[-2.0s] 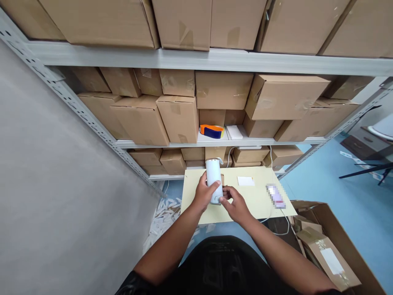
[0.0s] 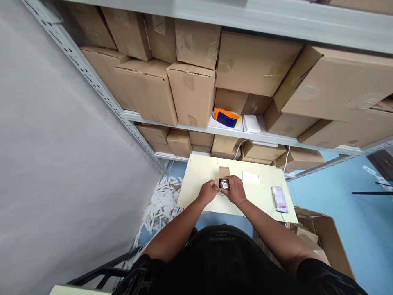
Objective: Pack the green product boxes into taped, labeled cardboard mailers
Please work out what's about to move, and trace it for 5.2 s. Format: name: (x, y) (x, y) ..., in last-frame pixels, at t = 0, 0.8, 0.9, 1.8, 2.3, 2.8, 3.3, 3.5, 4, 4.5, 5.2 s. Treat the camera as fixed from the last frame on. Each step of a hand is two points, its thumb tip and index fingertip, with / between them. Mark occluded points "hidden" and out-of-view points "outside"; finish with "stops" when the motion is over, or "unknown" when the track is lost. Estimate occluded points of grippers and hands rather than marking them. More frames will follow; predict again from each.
green and white product box: (222, 184) (223, 183) (224, 183) (225, 185) (223, 185) (225, 186) (222, 187) (223, 184) (203, 161) (200, 157) (201, 158)
left hand: (216, 185)/(218, 187) (222, 187)/(219, 172) (223, 184)/(221, 170) (221, 190)/(223, 186) (219, 193)/(223, 187) (221, 195)/(223, 185) (221, 199)/(218, 185) (222, 197)/(221, 182) (202, 169)/(201, 158) (196, 165)/(196, 155) (209, 196)/(209, 193)
right hand: (220, 187)/(224, 178) (228, 192)/(224, 186) (228, 191)/(224, 186) (230, 190)/(228, 187) (228, 191)/(227, 187) (231, 190)/(229, 182) (231, 199)/(228, 187) (227, 199)/(224, 183) (205, 173)/(206, 160) (202, 168)/(205, 158) (242, 167)/(240, 161)

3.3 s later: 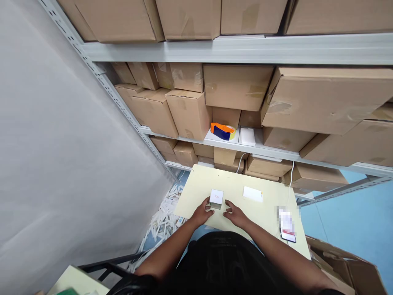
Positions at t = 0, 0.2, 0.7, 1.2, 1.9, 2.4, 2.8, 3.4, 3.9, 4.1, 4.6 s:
green and white product box: (216, 199) (217, 197) (202, 171) stops
orange and blue tape dispenser: (222, 131) (222, 131) (222, 131) (222, 131) (222, 131) (219, 130) (232, 176) (236, 207) (240, 209) stops
left hand: (213, 212)/(212, 197) (214, 210)/(215, 194) (199, 179)/(200, 168) (195, 175)/(196, 166) (202, 207)/(203, 204) (198, 227)/(200, 220) (187, 217)/(191, 213) (187, 223)/(191, 220) (187, 230)/(191, 227) (196, 245)/(199, 238) (201, 283)/(202, 278)
right hand: (224, 214)/(223, 201) (220, 213)/(219, 196) (202, 183)/(205, 171) (200, 178)/(205, 169) (235, 180)/(235, 174) (223, 136)/(223, 129) (234, 187)/(235, 177) (241, 218)/(238, 210) (247, 225)/(248, 218) (252, 222)/(251, 214) (247, 226)/(243, 219)

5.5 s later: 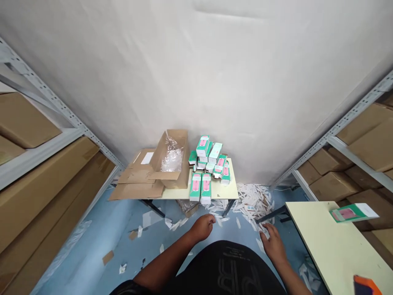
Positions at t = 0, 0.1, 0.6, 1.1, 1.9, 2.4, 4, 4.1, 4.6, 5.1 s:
brown cardboard mailer with white label: (141, 164) (141, 164) (141, 164) (141, 164) hidden hidden (264, 188) (295, 206) (376, 249) (378, 213)
left hand: (210, 225)/(215, 225) (202, 221)/(206, 220) (194, 213)/(196, 209) (161, 195)/(159, 195) unknown
right hand: (262, 231)/(262, 226) (253, 226)/(254, 221) (232, 200)/(232, 199) (216, 184)/(215, 185) (195, 187)/(198, 191) (194, 186)/(198, 191) (310, 214)/(306, 211) (342, 242)/(337, 236) outside (370, 250)/outside

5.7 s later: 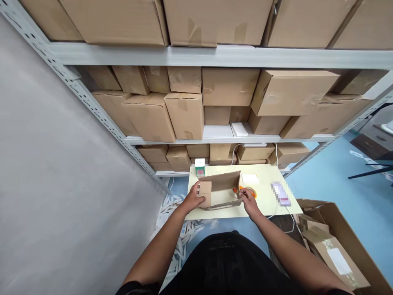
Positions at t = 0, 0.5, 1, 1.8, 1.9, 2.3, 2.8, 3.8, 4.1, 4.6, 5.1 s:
orange and blue tape dispenser: (247, 193) (247, 193) (247, 193) (247, 193) (247, 193) (247, 193) (247, 193) (248, 179) (224, 184) (216, 186) (220, 186)
brown cardboard mailer with white label: (219, 191) (219, 189) (212, 193) (215, 188) (216, 188) (216, 188) (216, 188) (215, 190) (214, 194) stops
left hand: (204, 198)/(201, 181) (204, 189)/(196, 176) (198, 188)/(195, 175) (196, 184)/(198, 180) (195, 182)/(198, 180) (202, 187)/(201, 181) (204, 190)/(206, 184) (206, 194)/(209, 190) (204, 190)/(208, 189) (201, 183)/(204, 186) (186, 192)/(189, 193)
right hand: (240, 193)/(239, 194) (240, 195)/(235, 186) (236, 201)/(232, 190) (233, 191)/(235, 181) (233, 191)/(235, 181) (233, 191)/(231, 183) (238, 192)/(236, 184) (250, 175)/(252, 183) (221, 178)/(231, 184) (212, 181)/(222, 187) (213, 181)/(225, 186)

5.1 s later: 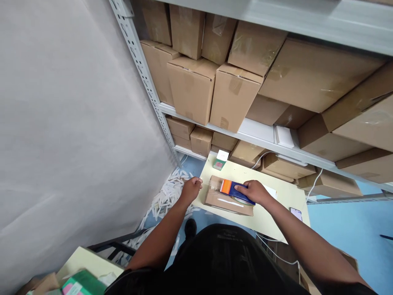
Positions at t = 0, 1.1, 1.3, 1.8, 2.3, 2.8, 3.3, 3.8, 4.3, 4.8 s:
orange and blue tape dispenser: (236, 191) (235, 191) (238, 192) (276, 201) (274, 199) (273, 193) (269, 182) (271, 188) (275, 189) (273, 191)
brown cardboard mailer with white label: (228, 200) (233, 200) (235, 201) (237, 208) (249, 212) (249, 210) (247, 198) (249, 200) (250, 195) (248, 191)
left hand: (200, 181)/(202, 183) (223, 207)/(221, 185) (222, 207)/(221, 186) (216, 202)/(212, 185) (237, 197)/(234, 183) (237, 199)/(242, 186) (231, 198)/(232, 182) (236, 201)/(235, 189) (236, 196)/(237, 188) (236, 193)/(236, 192)
right hand: (234, 185)/(244, 195) (232, 187)/(241, 192) (236, 187)/(246, 194) (270, 193)/(284, 203) (272, 194)/(281, 205) (271, 188)/(282, 197) (269, 179)/(282, 188) (270, 183)/(281, 193) (278, 185)/(283, 197) (277, 187)/(285, 198)

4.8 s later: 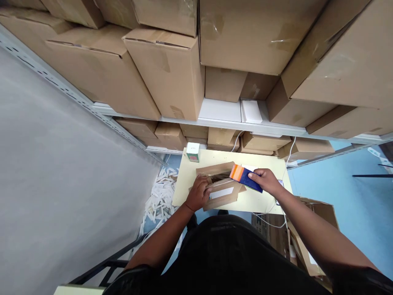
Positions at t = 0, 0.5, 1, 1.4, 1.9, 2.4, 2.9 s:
orange and blue tape dispenser: (246, 178) (239, 177) (245, 178) (253, 180) (254, 176) (255, 176) (257, 195)
left hand: (210, 189)/(212, 187) (211, 195)/(214, 190) (214, 192)/(217, 182) (215, 190)/(216, 178) stops
right hand: (248, 174)/(259, 182) (240, 174)/(251, 181) (244, 175)/(258, 180) (251, 177)/(264, 181) (252, 174)/(263, 178) (251, 173)/(259, 174) (254, 185)/(259, 194)

